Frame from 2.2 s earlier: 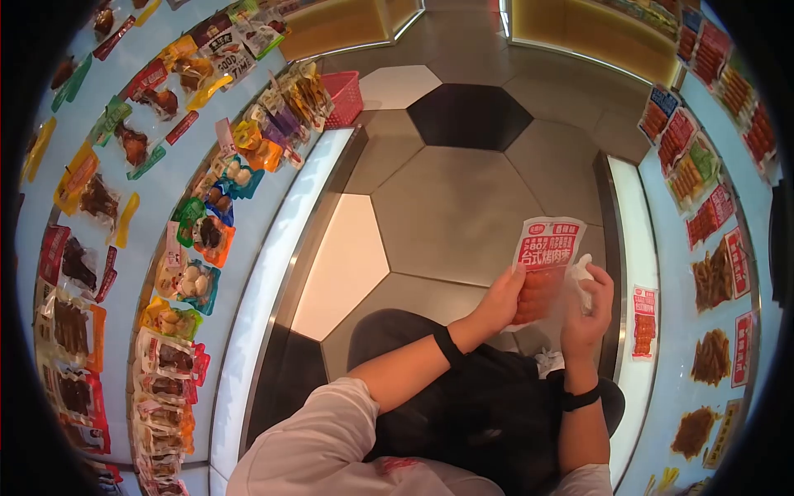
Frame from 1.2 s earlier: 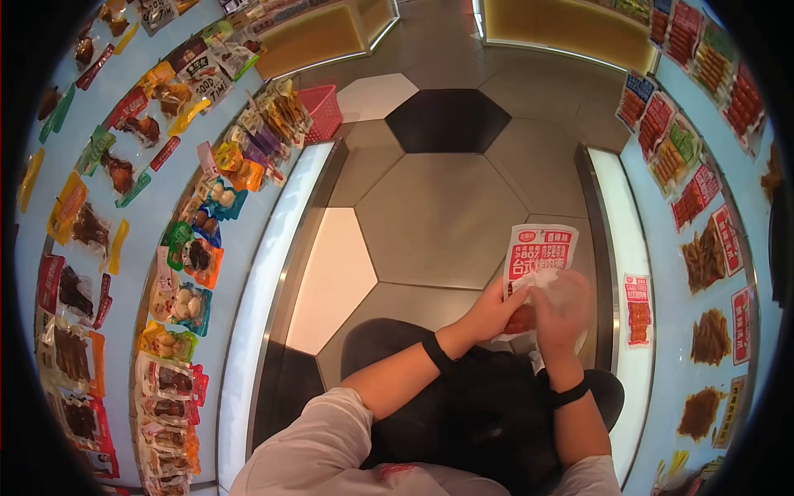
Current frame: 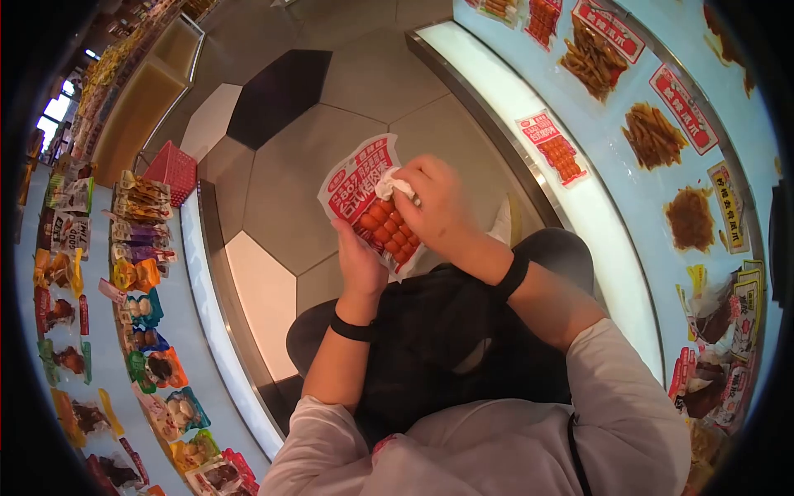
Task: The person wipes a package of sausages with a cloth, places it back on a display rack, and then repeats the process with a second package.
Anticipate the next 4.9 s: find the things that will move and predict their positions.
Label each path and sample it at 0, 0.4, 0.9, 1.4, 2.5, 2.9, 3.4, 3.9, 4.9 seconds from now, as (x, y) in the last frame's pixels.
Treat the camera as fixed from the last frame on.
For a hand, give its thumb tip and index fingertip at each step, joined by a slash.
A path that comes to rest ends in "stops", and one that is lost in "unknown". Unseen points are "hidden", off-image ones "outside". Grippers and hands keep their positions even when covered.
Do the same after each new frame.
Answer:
red and white sausage package: (375, 208) (377, 196) (372, 197) (369, 194) (382, 211) (381, 215) (368, 206) (352, 202) (356, 201)
crumpled white cloth: (393, 186) (366, 224) (360, 226) (367, 226) (382, 190) (399, 177) (391, 187) (388, 194) (383, 198)
left hand: (330, 216)/(365, 187) (336, 220)/(374, 193) (338, 222)/(375, 193) (344, 220)/(364, 185) (359, 204)/(366, 181) (370, 206)/(377, 195) (367, 206)/(368, 193) (324, 207)/(351, 188) (325, 213)/(358, 188)
right hand: (399, 198)/(396, 182) (371, 236)/(364, 222) (367, 242)/(359, 229) (371, 238)/(364, 226) (392, 198)/(386, 184) (415, 190)/(392, 177) (392, 203)/(388, 192) (391, 204)/(390, 185) (385, 207)/(383, 190)

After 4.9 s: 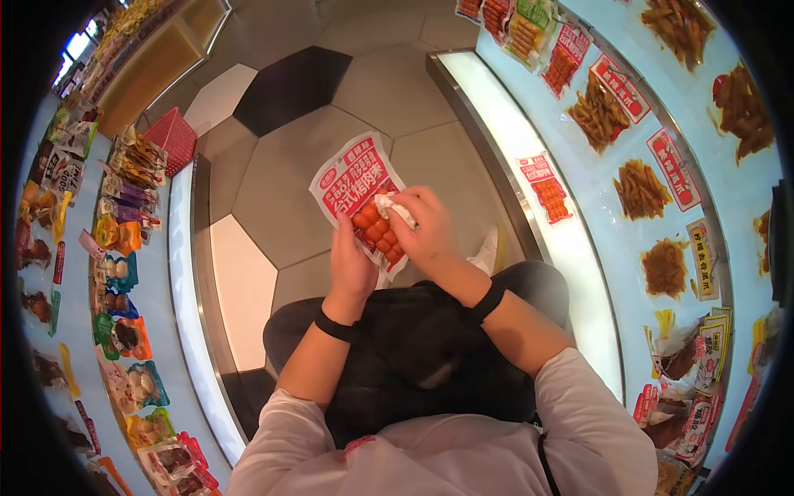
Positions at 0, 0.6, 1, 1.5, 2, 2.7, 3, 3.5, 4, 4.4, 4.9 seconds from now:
red and white sausage package: (366, 205) (358, 199) (357, 203) (382, 211) (384, 205) (364, 202) (366, 204) (354, 197) (348, 200) (350, 199) (329, 202)
crumpled white cloth: (392, 207) (374, 225) (399, 196) (404, 199) (383, 219) (395, 206) (399, 205) (368, 237) (380, 223) (361, 244) (391, 213)
left hand: (335, 210)/(370, 193) (342, 207)/(359, 194) (335, 204)/(355, 188) (356, 207)/(387, 197) (352, 213)/(386, 206) (336, 204)/(370, 189) (339, 205)/(374, 189) (326, 206)/(356, 187) (318, 209)/(350, 186) (319, 208)/(353, 184) (295, 209)/(326, 183)
right hand: (393, 215)/(394, 199) (378, 238)/(375, 222) (405, 207)/(404, 189) (401, 208)/(400, 194) (384, 227)/(380, 215) (387, 222)/(387, 210) (393, 217)/(392, 205) (371, 243)/(370, 233) (380, 229)/(379, 221) (364, 256)/(362, 248) (380, 229)/(380, 223)

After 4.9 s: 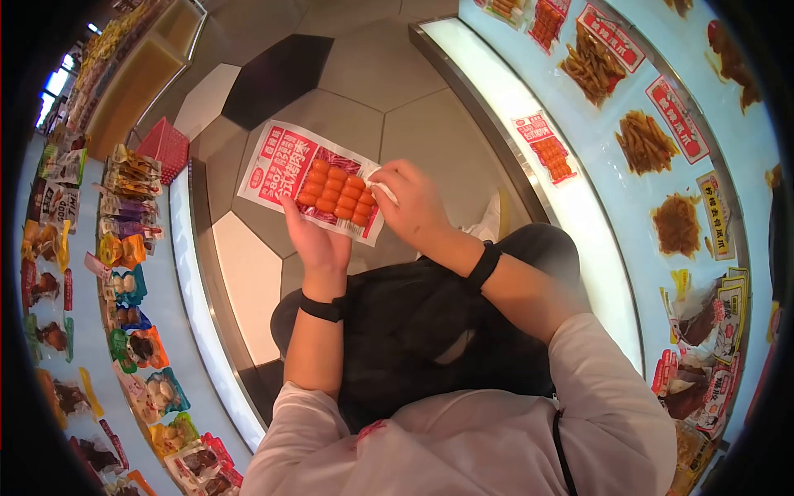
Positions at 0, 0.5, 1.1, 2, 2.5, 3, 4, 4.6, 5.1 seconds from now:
red and white sausage package: (316, 184) (314, 181) (357, 170) (303, 179) (327, 172) (513, 16) (514, 9) stops
crumpled white cloth: (380, 186) (363, 224) (358, 216) (400, 181) hidden hidden (531, 45) stops
left hand: (282, 196)/(311, 165) (277, 195)/(302, 163) (326, 186)/(362, 169) (285, 183)/(296, 167) (306, 178)/(312, 163) (290, 177)/(309, 161) (292, 176)/(314, 163) stops
right hand: (370, 205)/(370, 198) (362, 230)/(357, 218) (362, 227)/(359, 216) (391, 175)/(399, 163) (383, 200)/(393, 196) (516, 56)/(521, 75) (519, 47)/(524, 67) stops

